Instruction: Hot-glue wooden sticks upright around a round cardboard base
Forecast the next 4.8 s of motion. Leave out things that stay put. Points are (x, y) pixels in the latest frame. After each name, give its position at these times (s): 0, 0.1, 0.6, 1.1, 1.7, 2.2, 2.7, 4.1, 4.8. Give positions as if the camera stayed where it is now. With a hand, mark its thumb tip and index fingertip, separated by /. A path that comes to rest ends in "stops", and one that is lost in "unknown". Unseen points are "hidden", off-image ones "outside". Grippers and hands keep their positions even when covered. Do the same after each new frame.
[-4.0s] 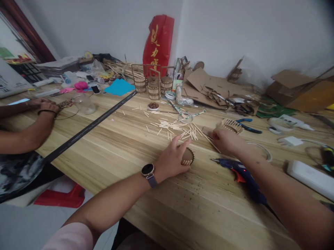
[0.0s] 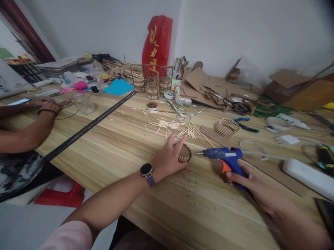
blue hot glue gun: (228, 159) (228, 160) (223, 166) (217, 171) (216, 171) (215, 171) (215, 171) hidden (236, 162)
right hand: (224, 169)/(226, 170) (222, 169)/(225, 174) (214, 172)/(214, 180) (208, 174)/(205, 176) stops

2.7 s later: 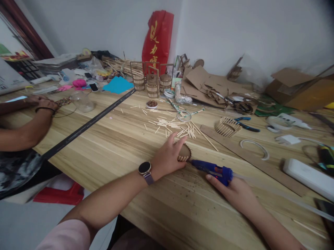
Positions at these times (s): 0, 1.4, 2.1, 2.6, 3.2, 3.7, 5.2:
round cardboard base with upright sticks: (183, 153) (184, 153) (184, 154) (184, 153) (183, 153) (183, 154) (186, 162)
blue hot glue gun: (216, 172) hidden (239, 162) stops
short wooden stick: hidden hidden (183, 128) (186, 136) (188, 159) (188, 159) (190, 169)
left hand: (184, 163)/(187, 137) (184, 163)/(186, 137) (185, 164)/(186, 138) (185, 164)/(186, 137) (185, 163)/(188, 138) (185, 163)/(187, 138) (188, 178)/(194, 145)

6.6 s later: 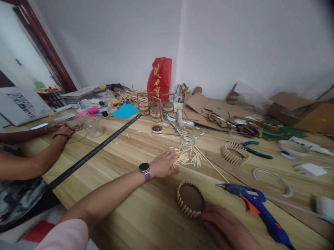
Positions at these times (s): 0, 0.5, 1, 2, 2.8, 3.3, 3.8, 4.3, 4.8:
round cardboard base with upright sticks: (190, 200) (190, 200) (190, 200) (190, 200) (190, 201) (193, 200) (188, 186) (187, 189) (188, 189)
blue hot glue gun: (253, 202) (253, 202) (253, 202) (253, 202) (253, 200) (254, 199) (267, 205) (245, 219) (235, 220)
pile of short wooden sticks: (184, 156) (186, 159) (183, 162) (182, 159) stops
left hand: (181, 169)/(178, 154) (186, 169)/(188, 154) (184, 141)/(185, 144) (176, 161)/(177, 151) (189, 238)/(189, 192) (192, 220)/(193, 199) (191, 208)/(190, 170) (189, 208)/(186, 166) (190, 205)/(187, 164)

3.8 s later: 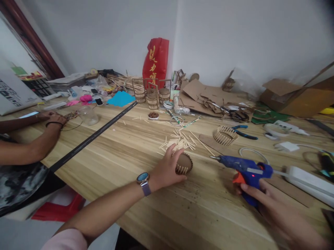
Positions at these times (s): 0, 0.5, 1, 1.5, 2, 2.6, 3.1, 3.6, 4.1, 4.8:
blue hot glue gun: (248, 172) (228, 184) (219, 185) (217, 186) (215, 186) (214, 185) (213, 185) (220, 169) (220, 168) (219, 166)
right hand: (238, 181)/(239, 183) (216, 186)/(215, 188) (209, 190)/(206, 189) (208, 192)/(206, 193) (208, 191)/(207, 189) (207, 191)/(206, 190) (208, 191)/(207, 192) (225, 173)/(223, 179) (204, 160)/(200, 160) (179, 154)/(180, 151)

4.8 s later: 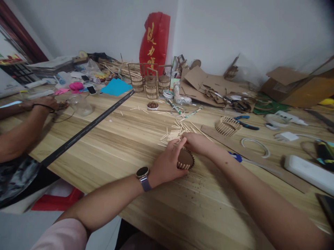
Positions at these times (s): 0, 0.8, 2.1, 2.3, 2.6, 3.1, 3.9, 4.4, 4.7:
round cardboard base with upright sticks: (185, 159) (184, 160) (184, 159) (183, 159) (184, 159) (184, 159) (182, 158) (180, 156) (178, 154)
blue hot glue gun: (236, 157) (236, 157) (236, 157) (236, 157) (236, 157) (236, 157) (230, 160) (228, 160) (227, 163)
left hand: (187, 173)/(186, 137) (187, 173)/(187, 138) (187, 170)/(187, 139) (187, 171)/(187, 139) (187, 171)/(187, 139) (186, 171)/(187, 139) (184, 171)/(186, 138) (180, 166)/(184, 137) (177, 164)/(182, 135)
right hand: (180, 146)/(181, 142) (178, 146)/(179, 142) (190, 168)/(189, 173) stops

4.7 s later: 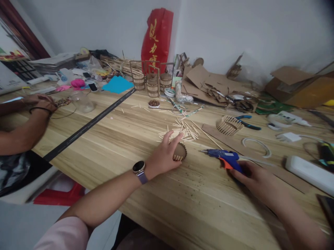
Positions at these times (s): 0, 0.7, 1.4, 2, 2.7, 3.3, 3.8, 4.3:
blue hot glue gun: (228, 162) (226, 168) (213, 172) (212, 172) (212, 172) (222, 163) (229, 159) hidden

